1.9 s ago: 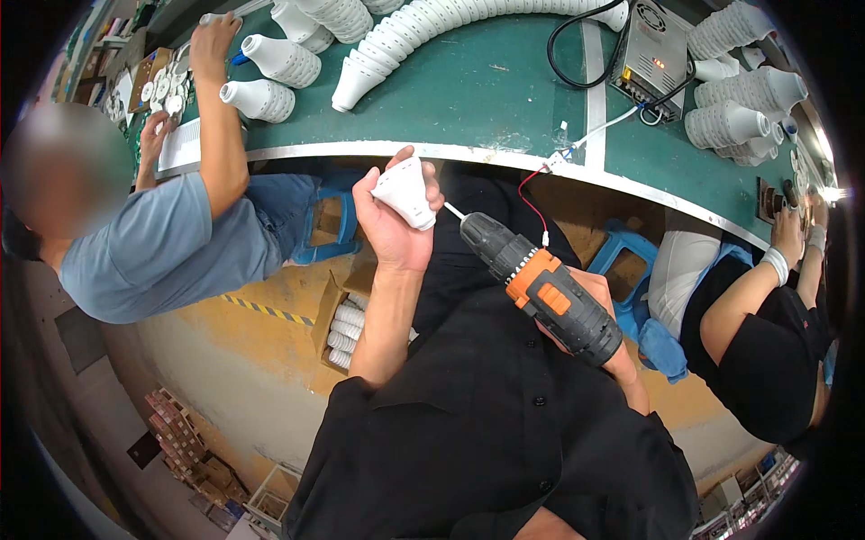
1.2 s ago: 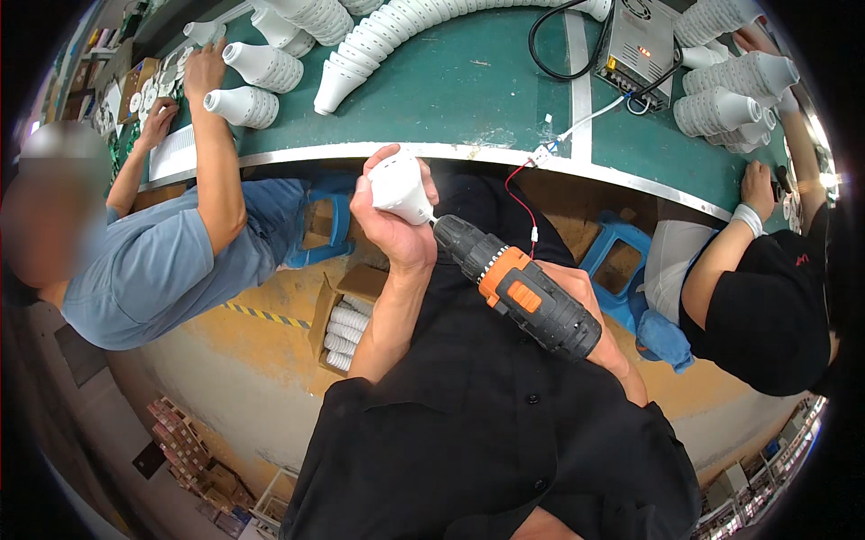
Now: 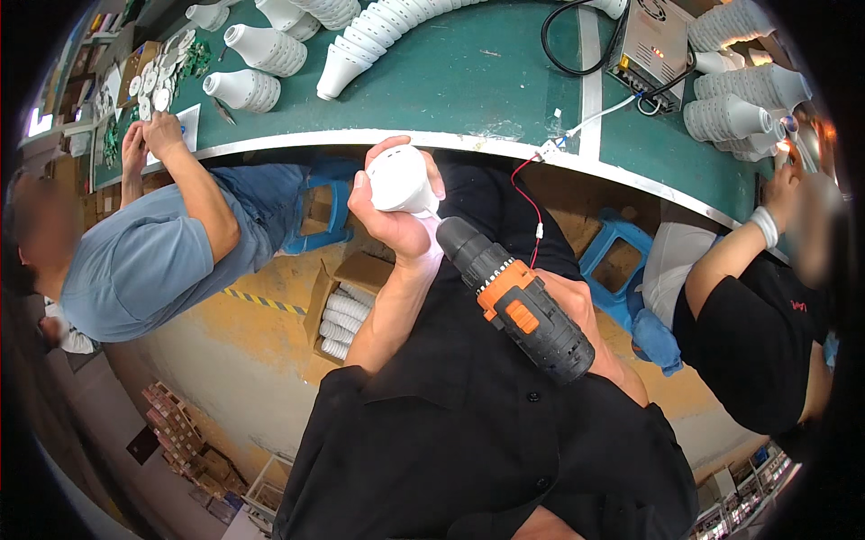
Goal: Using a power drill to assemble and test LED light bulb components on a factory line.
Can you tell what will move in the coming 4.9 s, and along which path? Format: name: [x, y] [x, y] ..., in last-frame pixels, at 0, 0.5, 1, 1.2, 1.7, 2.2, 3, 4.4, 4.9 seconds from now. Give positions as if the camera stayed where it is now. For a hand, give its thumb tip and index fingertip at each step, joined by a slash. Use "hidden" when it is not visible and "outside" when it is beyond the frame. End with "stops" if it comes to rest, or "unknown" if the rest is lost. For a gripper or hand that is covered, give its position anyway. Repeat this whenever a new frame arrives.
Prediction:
black and orange power drill: [511, 290] [511, 291] [509, 291] [509, 291] [507, 290] [506, 286] [506, 291] [559, 266] [555, 257]
white plastic bulb housing: [401, 182] [401, 183] [399, 186] [400, 186] [408, 187] [415, 189] [402, 187] [384, 168] [308, 159]
right hand: [517, 314]/[524, 296] [516, 314]/[521, 297] [516, 314]/[522, 296] [515, 315]/[523, 296] [514, 313]/[522, 296] [515, 308]/[521, 291] [515, 313]/[521, 296] [540, 298]/[548, 281] [541, 292]/[545, 278]

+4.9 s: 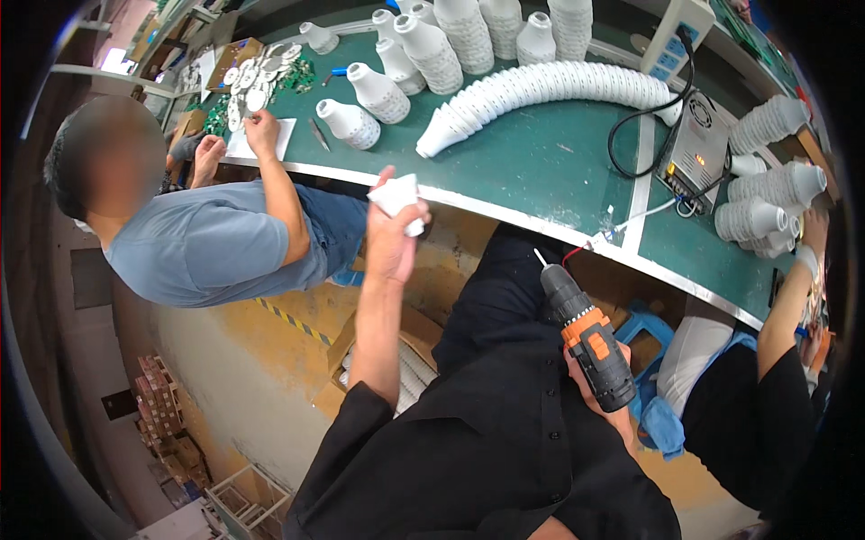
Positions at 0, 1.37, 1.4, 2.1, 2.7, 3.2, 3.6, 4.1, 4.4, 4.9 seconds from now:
black and orange power drill: [588, 331] [589, 325] [590, 328] [572, 323] [566, 267] [560, 185] [564, 168] stops
LED bulb with blue base: hidden hidden hidden [691, 239] [691, 239] [691, 239] [691, 239] [693, 258] [705, 268] [730, 244]
left hand: [424, 205]/[394, 168] [393, 60]/[390, 45] [397, 61]/[389, 46] [435, 141]/[433, 135] [443, 151]/[443, 139] [529, 232]/[518, 190] [527, 205]/[517, 174] [497, 209]/[493, 183] [514, 208]/[513, 184] [499, 210]/[498, 189]
right hand: [571, 359]/[576, 348] [574, 349]/[581, 341] [572, 352]/[579, 342] [552, 356]/[564, 340] [558, 300]/[577, 266] [562, 214]/[579, 171] [671, 252]/[727, 244] [700, 277]/[689, 251] [714, 286]/[695, 261] [719, 260]/[735, 246]

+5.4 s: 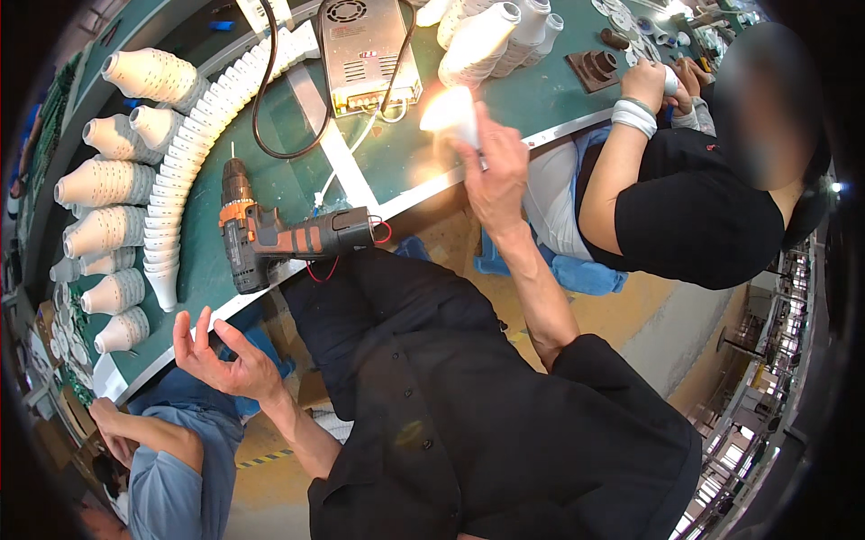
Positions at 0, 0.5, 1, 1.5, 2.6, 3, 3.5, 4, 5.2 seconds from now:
LED bulb with blue base: [454, 116] [428, 162] [402, 191] [391, 200] [489, 150] [497, 153] [562, 92] [558, 98] [595, 79]
left hand: [218, 322]/[206, 310] [273, 295]/[271, 279] [413, 230]/[387, 181] [402, 235]/[390, 197] [326, 287]/[328, 265] [326, 289]/[332, 270] [325, 287]/[333, 270] [310, 280]/[317, 264] [330, 267]/[332, 253]
right hand: [452, 146]/[473, 108] [467, 164]/[420, 160] [434, 221]/[406, 170] [417, 237]/[403, 173] [502, 184]/[475, 142] [508, 183]/[484, 139] [540, 118]/[567, 97] [546, 115]/[562, 97] [590, 96]/[571, 77]

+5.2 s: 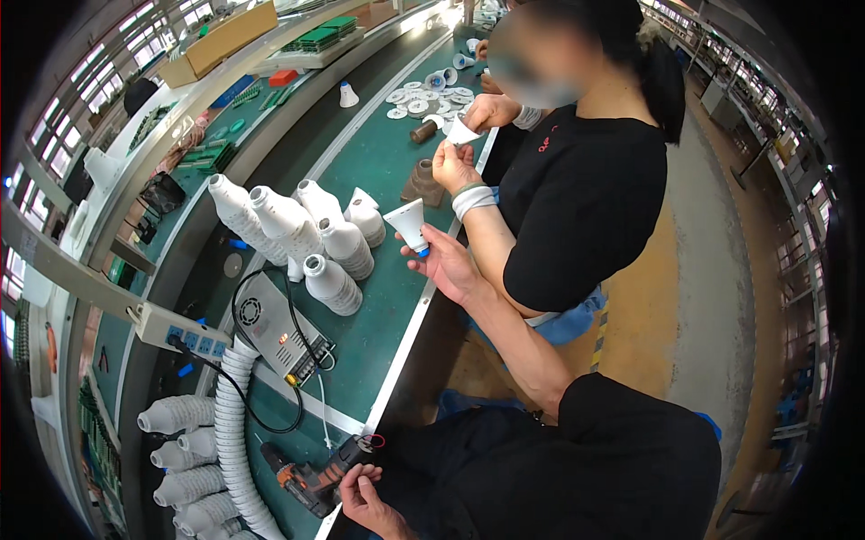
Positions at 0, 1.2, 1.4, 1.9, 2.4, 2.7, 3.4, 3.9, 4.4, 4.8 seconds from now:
black and orange power drill: [293, 479] [293, 479] [293, 479] [293, 479] [293, 479] [293, 479] [293, 479] [285, 498] [273, 469] [362, 493]
LED bulb with blue base: [408, 224] [367, 154] [367, 146] [357, 128] [292, 157] [292, 157] [292, 157] [292, 157] hidden hidden
white plastic bulb housing: [272, 538] [272, 538] [272, 538] [272, 538] [272, 538] [272, 538] [269, 530] [274, 534] outside [350, 535]
left hand: [362, 476]/[359, 466] [341, 489]/[340, 479] [338, 493]/[336, 483] [338, 492]/[335, 480] [353, 497]/[353, 488] [366, 508]/[361, 499] [274, 515]/[248, 524] [277, 525]/[246, 528] outside outside/[317, 511]
right hand: [427, 226]/[405, 225] [382, 159]/[374, 156] [381, 148]/[372, 150] [368, 127]/[364, 131] [364, 166]/[355, 152] [355, 499]/[309, 481] [326, 466]/[308, 457] [322, 470]/[283, 467] [309, 457]/[274, 448] [379, 490]/[355, 473]

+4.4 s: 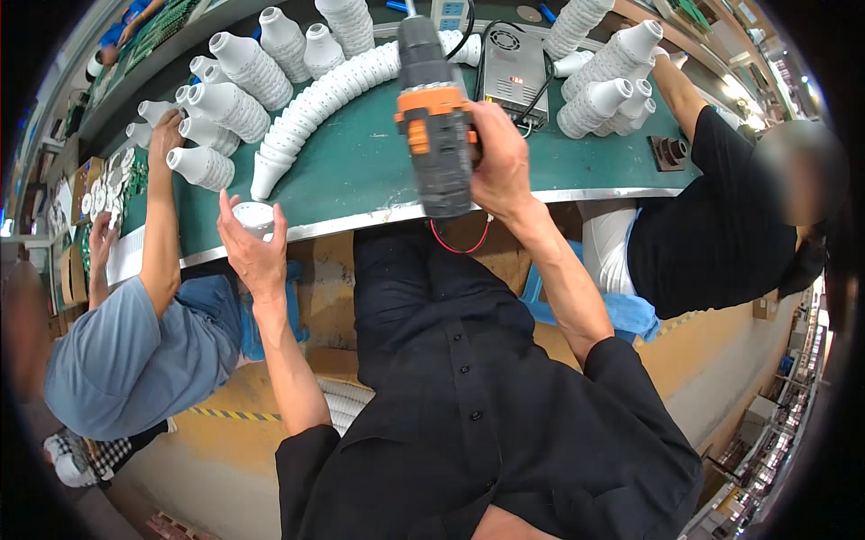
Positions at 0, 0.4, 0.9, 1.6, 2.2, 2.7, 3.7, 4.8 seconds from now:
black and orange power drill: [434, 119] [500, 228] [497, 240] [476, 258] [469, 271] [496, 267] [473, 286] [434, 301]
white plastic bulb housing: [253, 221] [347, 257] [363, 245] [352, 243] [348, 246] [361, 221] [355, 229] [333, 234]
left hand: [277, 207]/[226, 190] [310, 240]/[349, 207] [320, 227]/[368, 196] [313, 222]/[360, 211] [310, 220]/[357, 196] [313, 198]/[370, 182] [308, 212]/[363, 184] [280, 218]/[342, 199]
right hand: [451, 156]/[459, 111] [490, 246]/[496, 209] [472, 282]/[481, 260] [477, 293]/[480, 266] [476, 307]/[482, 282] [486, 311]/[486, 294] [474, 332]/[471, 304] [451, 342]/[453, 316]

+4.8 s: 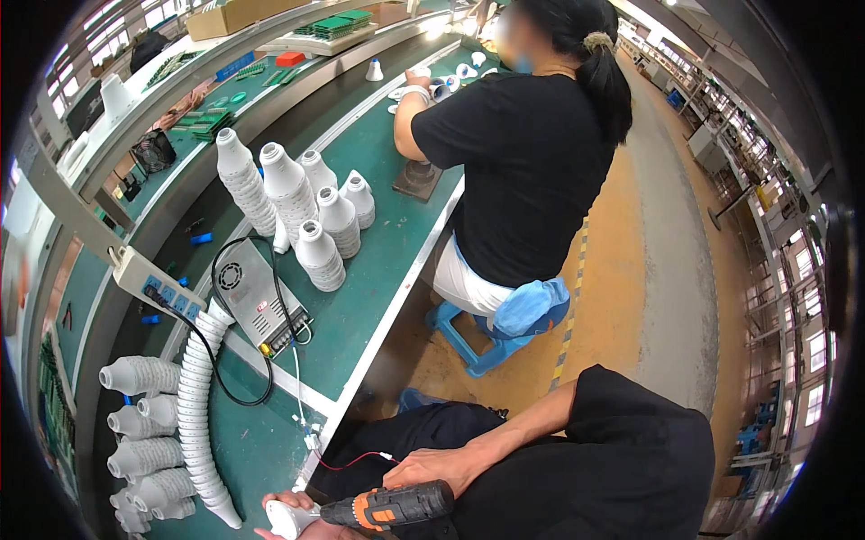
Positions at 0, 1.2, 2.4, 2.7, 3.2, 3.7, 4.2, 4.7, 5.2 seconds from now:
black and orange power drill: [376, 509] [418, 491] [414, 493] [413, 495] [413, 498] [419, 492] [385, 529] [381, 532] [375, 533]
white plastic bulb housing: [289, 518] [297, 526] [297, 530] [297, 532] [300, 533] [298, 527] outside stops
left hand: [256, 535]/[270, 493] [266, 539]/[282, 501] outside/[280, 505] outside/[281, 506] outside/[283, 508] outside/[282, 510] outside/[278, 523] outside/[271, 523] outside/[281, 522]
right hand: [418, 512]/[402, 496] [426, 498]/[408, 494] [426, 501]/[411, 496] [427, 502]/[410, 498] [426, 505]/[413, 499] [435, 503]/[418, 499] [422, 522]/[416, 509] [423, 525]/[414, 510] [422, 529]/[410, 514]

